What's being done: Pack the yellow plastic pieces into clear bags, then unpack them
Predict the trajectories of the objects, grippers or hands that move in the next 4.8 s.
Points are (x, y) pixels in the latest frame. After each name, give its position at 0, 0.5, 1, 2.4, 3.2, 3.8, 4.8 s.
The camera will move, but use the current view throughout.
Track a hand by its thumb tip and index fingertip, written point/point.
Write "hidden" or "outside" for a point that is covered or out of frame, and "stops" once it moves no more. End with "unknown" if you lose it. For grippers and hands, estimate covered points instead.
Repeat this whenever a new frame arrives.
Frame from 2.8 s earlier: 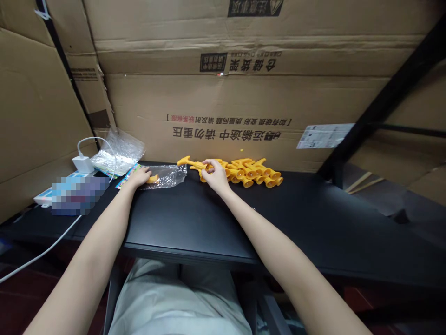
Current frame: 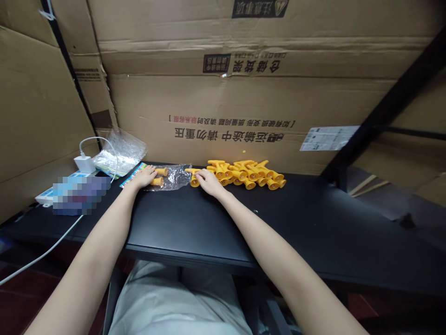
clear plastic bag with colorful header: (166, 178) (165, 178) hidden (168, 187) (170, 188) (169, 185) (171, 182)
yellow plastic piece: (159, 171) (159, 171) (159, 171) (170, 179) (169, 178) (169, 178) (166, 176)
yellow plastic piece: (195, 172) (195, 174) (192, 174) (187, 179) (186, 179) (179, 176) (174, 174)
right hand: (197, 177)/(191, 179) (199, 184)/(188, 177) (193, 179)/(192, 174) (192, 182)/(192, 185) (193, 183)/(192, 185) (193, 183)/(184, 176) (188, 183)/(185, 187)

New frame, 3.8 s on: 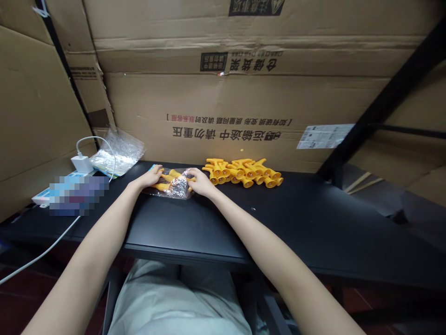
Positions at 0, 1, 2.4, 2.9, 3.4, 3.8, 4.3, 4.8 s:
clear plastic bag with colorful header: (168, 184) (169, 182) (170, 181) (170, 178) (167, 176) (164, 175) (167, 179) (168, 179)
yellow plastic piece: (167, 177) (165, 175) (167, 173) (164, 171) (162, 170) (161, 170) (165, 173) (166, 174)
yellow plastic piece: hidden (212, 173) (212, 173) (207, 174) (202, 174) (201, 174) (185, 181) (182, 181)
left hand: (162, 171)/(164, 166) (159, 169)/(160, 164) (166, 174)/(163, 176) (162, 175)/(159, 176) unknown
right hand: (191, 181)/(182, 175) (186, 182)/(184, 186) (177, 189)/(165, 183) (203, 172)/(199, 170) (201, 178)/(194, 174) (202, 177)/(195, 171) (186, 185)/(182, 178) (180, 184)/(177, 177)

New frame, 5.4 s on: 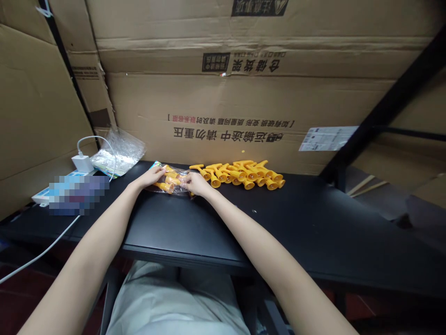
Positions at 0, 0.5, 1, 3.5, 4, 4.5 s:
yellow plastic piece: (200, 170) (200, 170) (200, 170) (199, 167) (188, 176) (177, 176)
left hand: (168, 170)/(166, 175) (168, 173)/(166, 172) (167, 171)/(165, 168) (165, 173)/(161, 167) (165, 168)/(167, 167) (163, 164)/(164, 163)
right hand: (179, 186)/(182, 187) (185, 179)/(186, 174) (185, 185)/(188, 181) (197, 171)/(194, 164) (187, 179)/(181, 172) (183, 182)/(180, 176)

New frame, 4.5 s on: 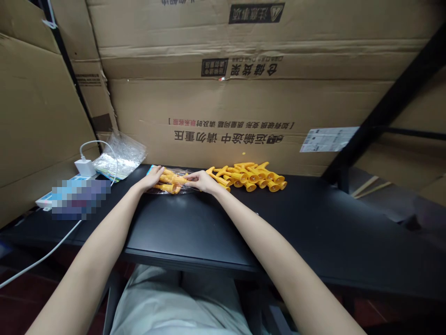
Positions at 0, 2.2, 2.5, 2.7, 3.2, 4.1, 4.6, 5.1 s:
clear plastic bag with colorful header: (170, 181) (167, 181) (163, 180) (165, 182) (171, 193) (173, 197) stops
yellow plastic piece: (178, 179) (165, 174) hidden hidden hidden hidden hidden hidden
left hand: (164, 167)/(166, 166) (155, 172)/(155, 166) (153, 174)/(157, 166) (155, 169)/(156, 168) (163, 172)/(162, 170) (158, 175)/(158, 173) (161, 177)/(161, 174) (159, 179)/(161, 176)
right hand: (184, 185)/(181, 178) (185, 172)/(183, 179) (181, 178)/(183, 182) (193, 174)/(193, 177) (194, 174)/(197, 170) (193, 178)/(194, 176) stops

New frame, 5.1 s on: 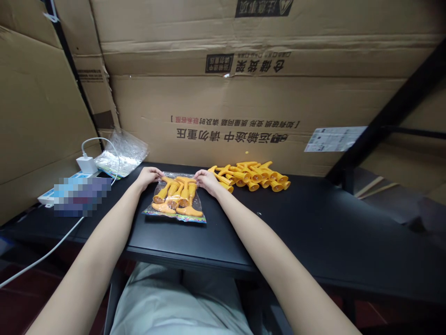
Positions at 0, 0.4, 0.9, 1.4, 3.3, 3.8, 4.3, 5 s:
clear plastic bag with colorful header: (176, 197) (175, 197) (175, 197) (177, 200) hidden (317, 184) stops
left hand: (160, 177)/(163, 175) (157, 176)/(162, 179) (161, 173)/(166, 177) (166, 170)/(170, 176) (154, 170)/(159, 171) (155, 170)/(159, 171) (155, 171)/(161, 172) (152, 174)/(153, 168)

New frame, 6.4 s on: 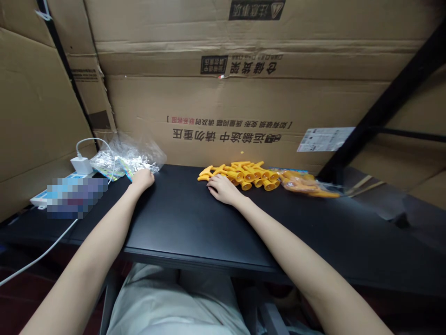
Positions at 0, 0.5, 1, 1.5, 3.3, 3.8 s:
clear plastic bag with colorful header: (143, 158) (172, 169) (165, 174) (163, 174) (171, 175) (171, 174)
yellow plastic piece: (208, 180) (208, 180) (210, 182) (201, 175) (159, 178) (154, 178)
left hand: (151, 175)/(149, 177) (165, 176)/(158, 178) (164, 178)/(153, 172) (169, 180)/(155, 171) (137, 161)/(146, 167) unknown
right hand: (209, 187)/(207, 189) (210, 186)/(207, 187) (213, 188)/(215, 183) (204, 181)/(202, 175) (169, 187)/(168, 182) (162, 185)/(162, 182)

